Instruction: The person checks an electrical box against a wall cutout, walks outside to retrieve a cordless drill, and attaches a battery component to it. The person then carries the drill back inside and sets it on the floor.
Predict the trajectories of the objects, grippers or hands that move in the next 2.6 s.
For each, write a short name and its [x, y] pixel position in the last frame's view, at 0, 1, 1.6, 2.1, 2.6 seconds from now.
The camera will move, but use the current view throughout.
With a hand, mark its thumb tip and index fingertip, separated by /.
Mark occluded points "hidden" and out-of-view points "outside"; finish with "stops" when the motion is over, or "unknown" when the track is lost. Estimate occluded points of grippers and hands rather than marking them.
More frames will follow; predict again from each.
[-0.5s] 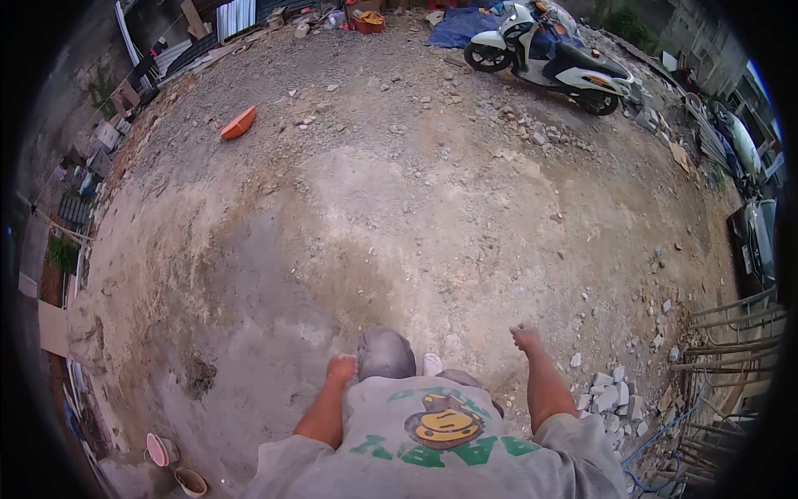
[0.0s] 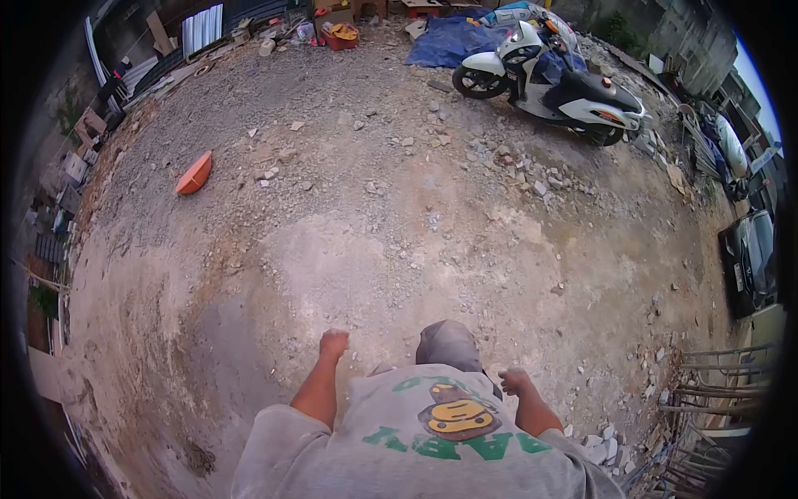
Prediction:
left hand: [345, 334]/[344, 337] [387, 91]/[385, 96] [364, 75]/[360, 78] [369, 28]/[368, 31] [373, 22]/[371, 24]
right hand: [497, 375]/[498, 379] [486, 117]/[489, 120] [434, 38]/[436, 41] [427, 36]/[429, 39] [418, 16]/[419, 17]

